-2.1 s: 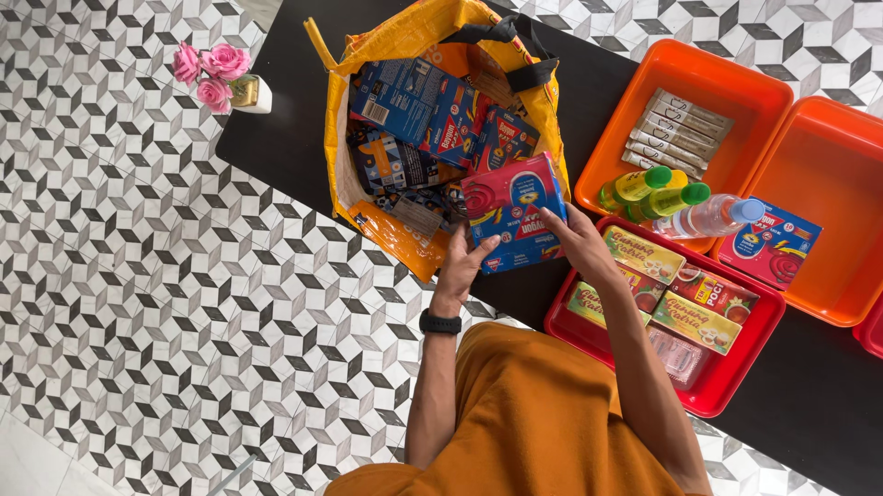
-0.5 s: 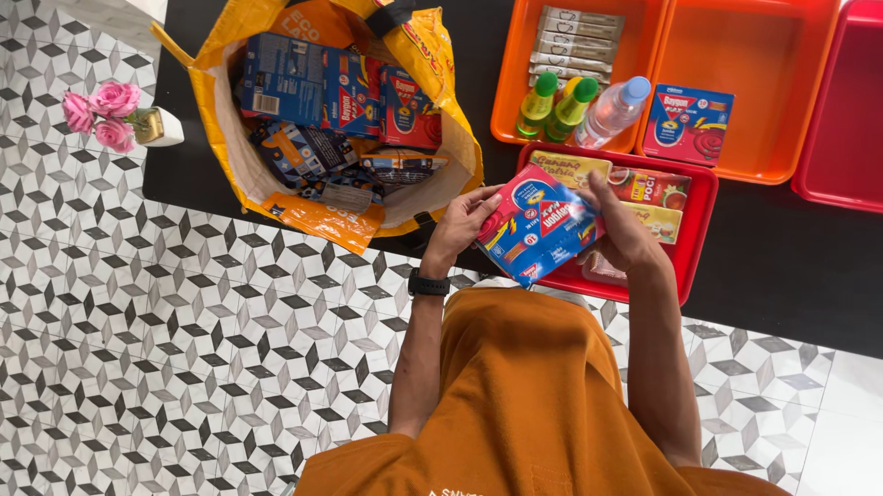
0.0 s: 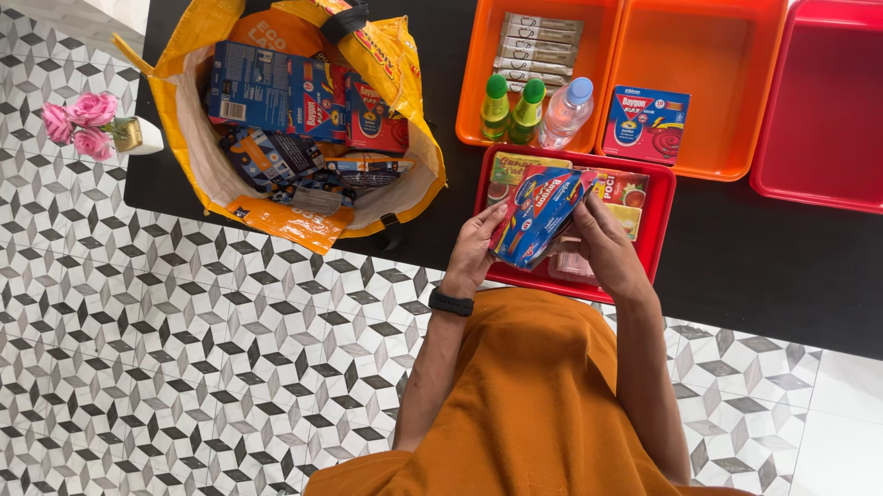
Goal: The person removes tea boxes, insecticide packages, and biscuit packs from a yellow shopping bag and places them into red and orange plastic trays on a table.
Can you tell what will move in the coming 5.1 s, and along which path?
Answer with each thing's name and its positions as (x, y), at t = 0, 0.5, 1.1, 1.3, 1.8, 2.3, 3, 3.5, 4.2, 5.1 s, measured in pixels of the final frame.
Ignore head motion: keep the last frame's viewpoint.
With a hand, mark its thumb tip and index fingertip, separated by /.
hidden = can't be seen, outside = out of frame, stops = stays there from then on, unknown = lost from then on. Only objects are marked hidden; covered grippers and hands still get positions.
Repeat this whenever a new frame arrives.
blue and red Baygon insecticide box: (539, 216) (574, 218) (593, 228) (592, 231) (603, 226) (608, 228) (611, 235) (601, 230) (596, 227) (613, 213)
left hand: (501, 206)/(515, 205) (533, 219)/(549, 226) (568, 217)/(591, 221) (570, 218)/(602, 229) (577, 209)/(599, 243) (585, 208)/(592, 212) (589, 214)/(603, 209) (573, 215)/(581, 205) (562, 211)/(564, 191) (581, 212)/(572, 202)
right hand: (581, 204)/(559, 190) (601, 208)/(623, 171) (622, 217)/(634, 171) (620, 224)/(627, 173) (636, 212)/(639, 174) (630, 212)/(642, 195) (636, 218)/(629, 202) (639, 212)/(631, 211) (630, 214)/(632, 205) (657, 195)/(649, 184)

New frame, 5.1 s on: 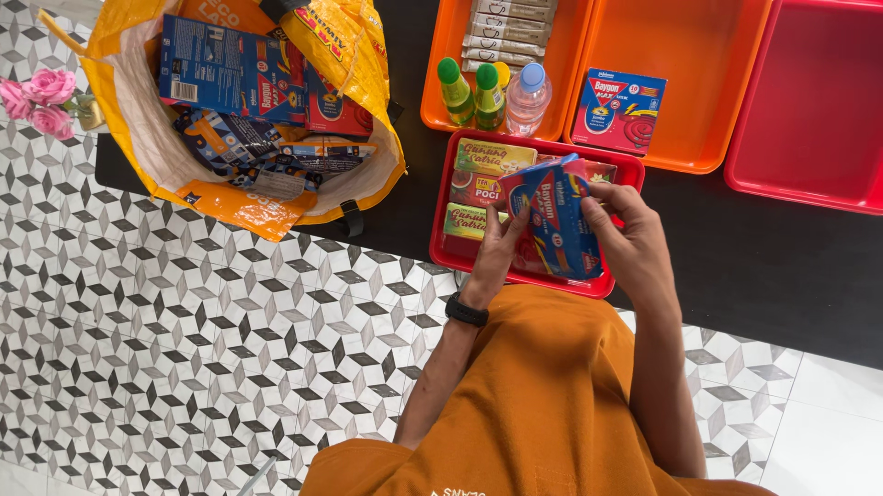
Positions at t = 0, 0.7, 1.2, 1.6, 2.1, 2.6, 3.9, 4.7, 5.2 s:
blue and red Baygon insecticide box: (549, 218) (550, 221) (548, 224) (536, 234) (524, 233) (503, 224) (460, 195) (458, 181) (458, 181)
left hand: (520, 214)/(519, 201) (523, 205)/(529, 205) (524, 212)/(545, 218) (515, 219)/(536, 226) (501, 219)/(526, 234) (486, 210)/(510, 225) (443, 183)/(473, 196) (443, 176)/(472, 190) (443, 175)/(471, 190)
right hand: (584, 203)/(579, 190) (608, 186)/(595, 187) (589, 196)/(595, 185) (572, 221)/(563, 185) (558, 230)/(548, 197) (530, 217)/(511, 197) (458, 225)/(461, 183) (460, 197)/(461, 165) (460, 195)/(462, 164)

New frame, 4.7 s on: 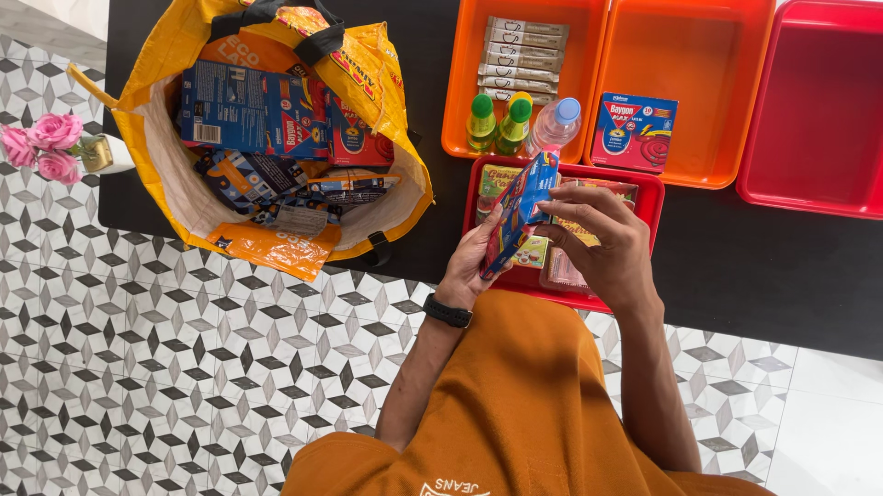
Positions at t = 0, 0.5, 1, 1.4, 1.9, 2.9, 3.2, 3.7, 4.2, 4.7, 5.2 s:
left hand: (493, 205)/(519, 217) (493, 205)/(518, 216) (495, 204)/(516, 209) (494, 204)/(517, 208) (496, 204)/(518, 209) (508, 218)/(529, 220) (512, 216)/(535, 219) stops
right hand: (540, 234)/(543, 204) (539, 232)/(544, 202) (547, 226)/(553, 200) (557, 216)/(559, 197) (568, 210)/(565, 193) (559, 223)/(553, 196) (566, 216)/(557, 198) (561, 215)/(558, 198) (560, 209)/(557, 195) stops

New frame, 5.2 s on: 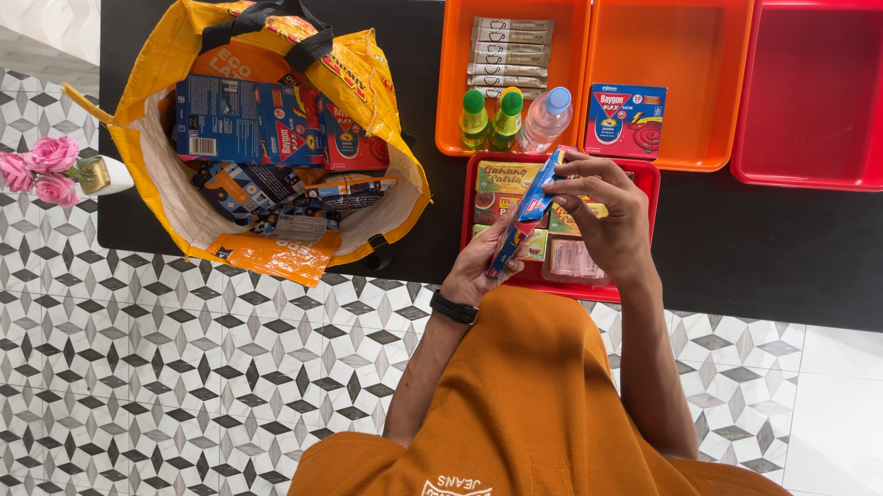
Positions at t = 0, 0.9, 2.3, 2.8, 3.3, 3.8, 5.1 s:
blue and red Baygon insecticide box: (526, 214) (521, 209) (555, 268) (627, 279) (683, 269) (698, 255) (705, 240)
left hand: (507, 208)/(529, 215) (495, 203)/(519, 214) (539, 267)/(505, 236) (616, 278)/(578, 240) (628, 263)/(633, 234) (656, 256)/(650, 224) (679, 236)/(666, 197)
right hand: (554, 200)/(548, 187) (531, 221)/(539, 195) (613, 278)/(620, 245) (680, 273)/(666, 252) (728, 251)/(707, 243) (744, 238)/(722, 222) (744, 223)/(724, 210)

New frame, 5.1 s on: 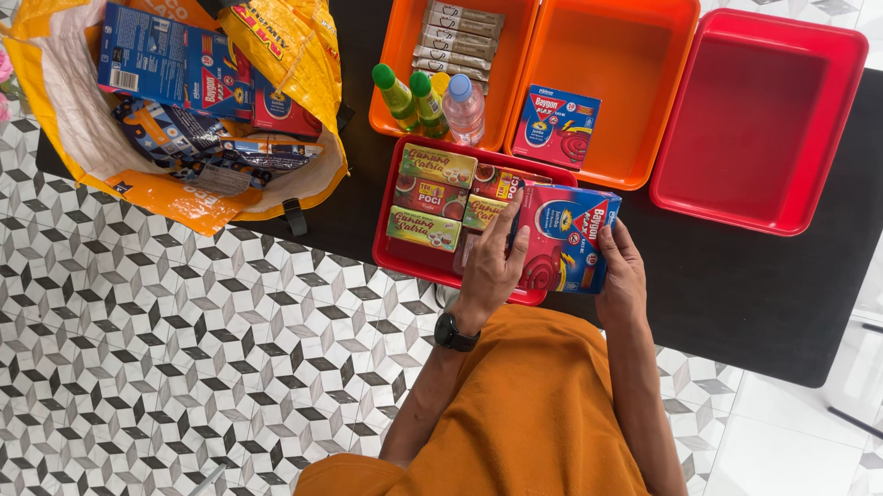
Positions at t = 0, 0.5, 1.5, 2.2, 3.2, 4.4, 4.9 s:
blue and red Baygon insecticide box: (564, 238) (544, 245) (540, 266) (534, 274) (519, 277) (463, 231) (461, 225)
left hand: (529, 228)/(521, 187) (507, 225)/(505, 194) (503, 240)/(500, 206) (502, 244)/(509, 214) (491, 247)/(496, 216) (425, 203)/(421, 169) (434, 202)/(427, 156)
right hand: (609, 227)/(598, 214) (590, 234)/(578, 220) (617, 232)/(609, 221) (599, 234)/(603, 224) (583, 241)/(586, 233) (505, 228)/(499, 212) (488, 230)/(495, 216)

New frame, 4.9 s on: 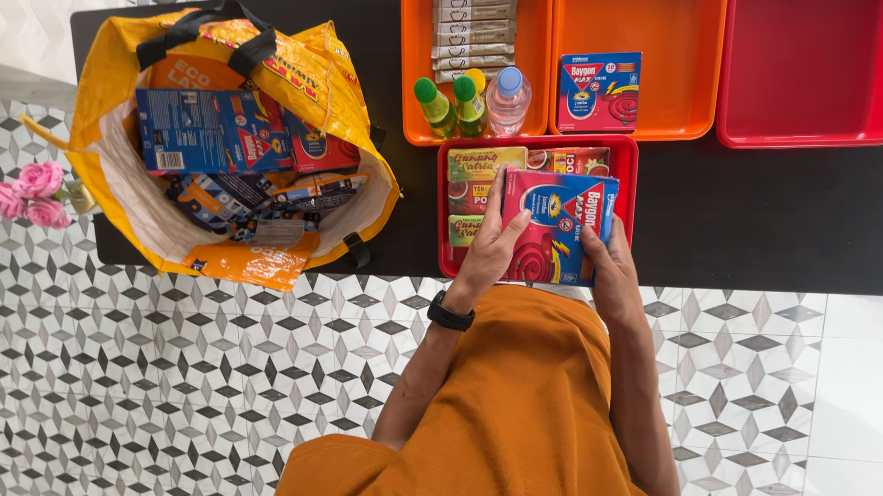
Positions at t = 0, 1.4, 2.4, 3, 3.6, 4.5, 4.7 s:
blue and red Baygon insecticide box: (557, 227) (600, 143) (588, 165) (597, 137) (604, 88) stops
left hand: (527, 212)/(503, 164) (576, 147)/(562, 131) (559, 163)/(545, 164) (573, 154)/(563, 155) (584, 138)/(576, 104) (605, 100)/(609, 57) (608, 102)/(604, 56)
right hand: (590, 228)/(587, 209) (650, 164)/(640, 163) (625, 159)/(617, 159) (621, 147)/(613, 144) (616, 98)/(621, 91) (608, 113)/(644, 79) (613, 108)/(644, 80)

